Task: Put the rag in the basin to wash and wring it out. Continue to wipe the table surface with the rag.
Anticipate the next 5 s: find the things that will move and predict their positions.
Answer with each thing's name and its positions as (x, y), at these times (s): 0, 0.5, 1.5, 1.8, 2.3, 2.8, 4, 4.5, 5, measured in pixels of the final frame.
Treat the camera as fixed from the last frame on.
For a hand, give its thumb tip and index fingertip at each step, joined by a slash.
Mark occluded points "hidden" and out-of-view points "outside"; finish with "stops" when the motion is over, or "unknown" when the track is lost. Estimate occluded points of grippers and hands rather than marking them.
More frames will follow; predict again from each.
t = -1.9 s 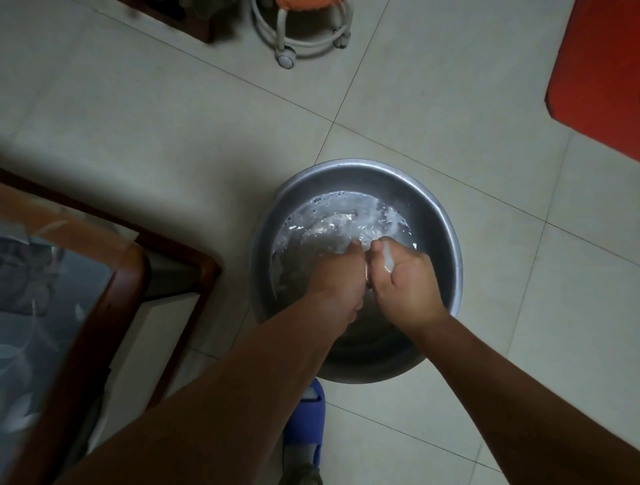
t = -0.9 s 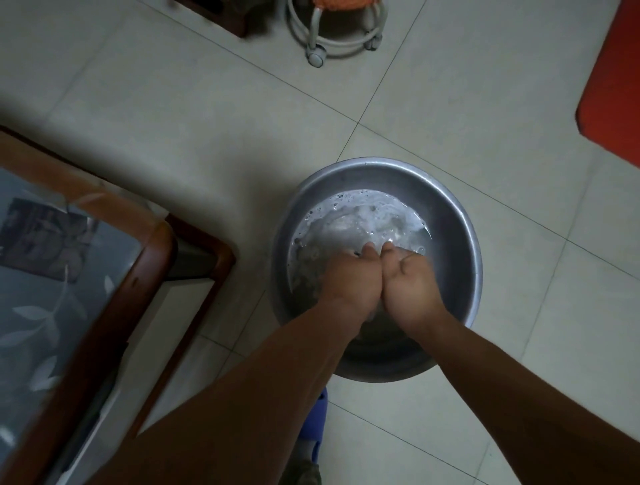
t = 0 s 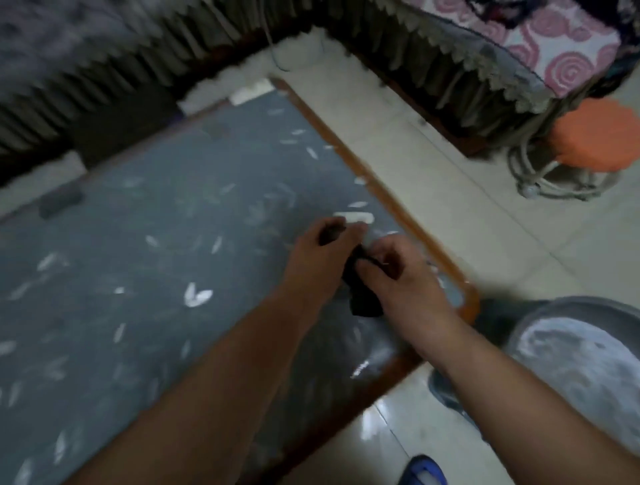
black and yellow rag: (361, 280) (177, 267) (104, 204) (54, 227) (98, 241) (102, 264) (50, 201) (68, 263) (120, 289)
left hand: (368, 224)/(357, 228) (141, 248)/(137, 238) (119, 290)/(50, 258) (120, 291)/(52, 261) (121, 292)/(53, 262) (78, 308)/(32, 274) (87, 337)/(32, 292) stops
right hand: (356, 260)/(367, 258) (191, 273)/(193, 250) (120, 218)/(105, 205) (79, 235)/(57, 228) (122, 242)/(99, 241) (110, 280)/(117, 271) (56, 207)/(44, 187) (91, 270)/(70, 260) (131, 303)/(123, 284)

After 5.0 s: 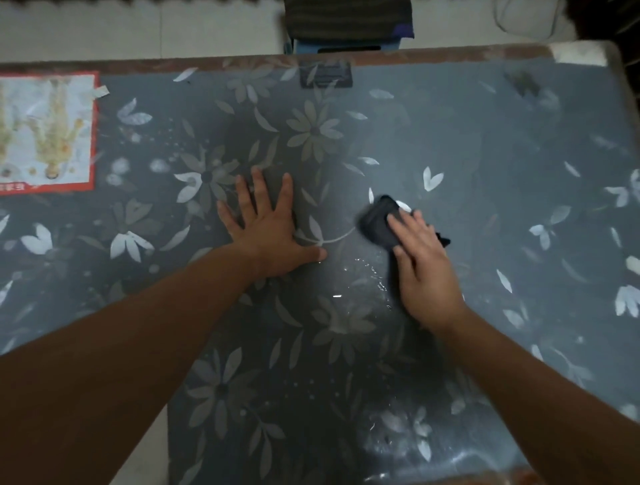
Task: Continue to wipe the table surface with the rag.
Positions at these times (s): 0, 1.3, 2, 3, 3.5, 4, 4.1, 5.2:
black and yellow rag: (386, 222) (350, 211) (339, 247) (353, 277) (401, 256) (456, 247) (400, 264) (267, 299)
left hand: (325, 254)/(286, 172) (279, 275)/(260, 224) (271, 271)/(259, 224) (268, 287)/(260, 232) (271, 289)/(263, 232) (275, 297)/(264, 233) (276, 296)/(265, 235) (219, 374)/(231, 308)
right hand: (398, 245)/(389, 217) (327, 243)/(337, 203) (357, 276)/(339, 239) (364, 316)/(351, 275) (411, 293)/(397, 257) (466, 281)/(459, 243) (407, 304)/(396, 263) (285, 337)/(268, 290)

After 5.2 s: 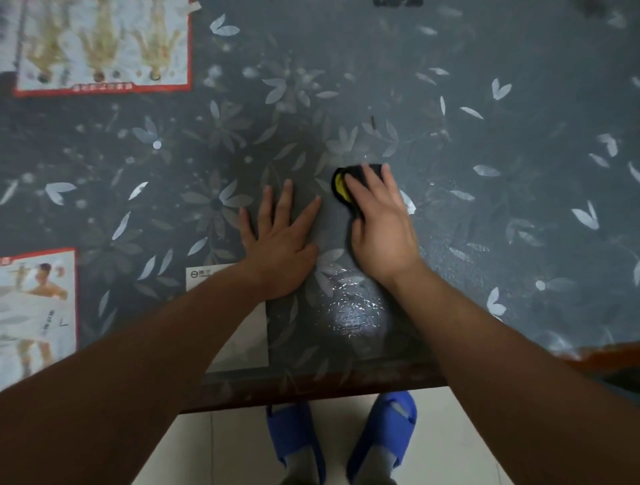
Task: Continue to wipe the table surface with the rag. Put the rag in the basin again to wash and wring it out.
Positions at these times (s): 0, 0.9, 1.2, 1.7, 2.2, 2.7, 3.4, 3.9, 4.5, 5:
black and yellow rag: (352, 185) (527, 261) (375, 279) (319, 234) (332, 178) (358, 110) (311, 126) (352, 190) (443, 238) outside
left hand: (312, 244)/(318, 194) (339, 313)/(322, 245) (322, 292)/(320, 248) (263, 260)/(261, 213) (261, 249)/(248, 192) (271, 240)/(235, 149) (271, 238)/(235, 147) (288, 198)/(272, 144) (437, 185)/(423, 193) outside
right hand: (367, 221)/(352, 177) (538, 294)/(531, 255) (373, 325)/(367, 279) (329, 270)/(322, 223) (333, 209)/(333, 171) (370, 138)/(371, 97) (319, 159)/(307, 128) (361, 153)/(334, 162) (468, 198)/(440, 218) outside

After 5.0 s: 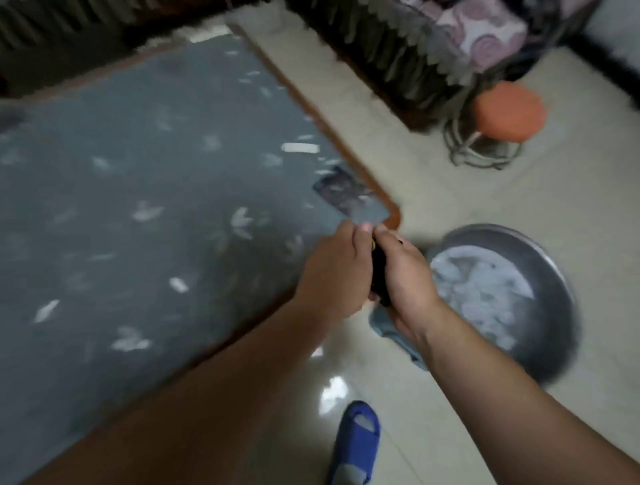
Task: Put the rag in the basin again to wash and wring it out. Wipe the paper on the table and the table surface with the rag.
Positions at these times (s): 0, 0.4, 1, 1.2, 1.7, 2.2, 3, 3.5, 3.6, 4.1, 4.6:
black and yellow rag: (379, 272) (553, 311) (541, 299) (537, 295) (528, 286) (509, 272) (471, 246) (60, 259) (7, 282) outside outside
left hand: (359, 223)/(364, 238) (551, 264)/(531, 280) (504, 284)/(500, 301) (499, 286)/(498, 303) (547, 278)/(536, 282) (517, 277)/(521, 294) (474, 224)/(452, 222) (59, 240)/(42, 245) outside outside outside
right hand: (373, 228)/(361, 245) (559, 270)/(527, 283) (512, 290)/(499, 300) (506, 297)/(498, 304) (540, 281)/(524, 288) (512, 292)/(504, 297) (471, 233)/(472, 225) (50, 244)/(56, 241) outside outside outside

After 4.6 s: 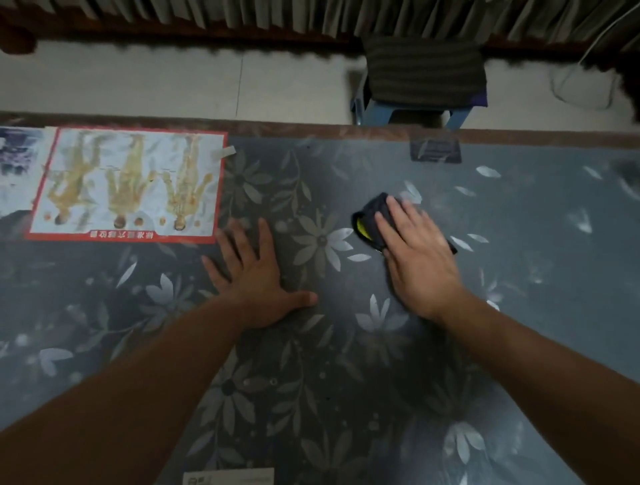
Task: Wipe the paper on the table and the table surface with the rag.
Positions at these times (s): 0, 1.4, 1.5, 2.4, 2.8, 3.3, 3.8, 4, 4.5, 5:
black and yellow rag: (377, 223) (258, 151) (248, 156) (276, 273) (281, 289) (275, 255) (217, 243) (275, 259) (378, 339) (239, 363)
left hand: (320, 296)/(260, 217) (319, 295)/(260, 217) (318, 294)/(258, 216) (229, 344)/(187, 259) (228, 349)/(186, 261) (224, 354)/(187, 263) (215, 330)/(194, 262) (213, 331)/(191, 261) (204, 363)/(189, 310) (190, 395)/(183, 333)
right hand: (387, 252)/(382, 217) (277, 160)/(250, 143) (265, 165)/(239, 147) (291, 298)/(274, 268) (302, 259)/(306, 237) (261, 282)/(269, 240) (231, 267)/(218, 229) (291, 283)/(272, 249) (378, 365)/(381, 323) (232, 399)/(211, 364)

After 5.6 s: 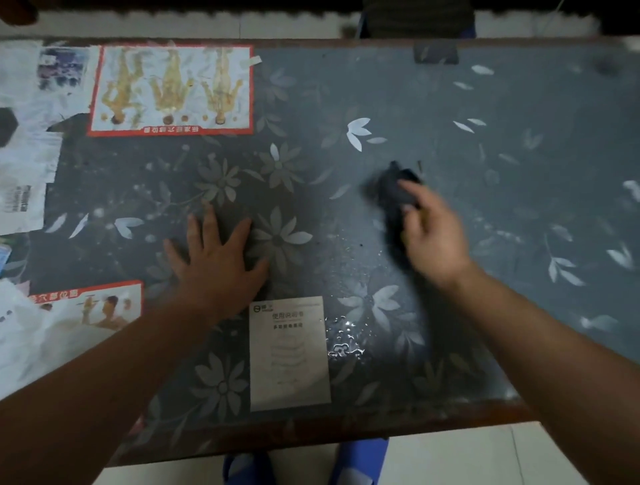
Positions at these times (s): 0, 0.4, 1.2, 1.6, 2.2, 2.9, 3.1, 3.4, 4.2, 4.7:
black and yellow rag: (398, 195) (398, 232) (357, 281) (241, 250) (226, 181) (185, 189) (183, 141) (236, 135) (135, 78) (93, 68)
left hand: (268, 257)/(246, 210) (280, 274)/(249, 218) (249, 269)/(245, 221) (171, 283)/(149, 224) (162, 273)/(149, 225) (145, 269)/(114, 177) (140, 238)/(118, 175) (136, 210)/(96, 121) (134, 208)/(92, 116) (68, 166)/(43, 107)
right hand: (405, 210)/(396, 188) (402, 256)/(394, 229) (357, 301)/(359, 274) (230, 276)/(235, 241) (216, 202)/(226, 171) (193, 212)/(187, 186) (183, 164)/(184, 136) (240, 148)/(243, 131) (145, 97)/(142, 78) (100, 81)/(101, 63)

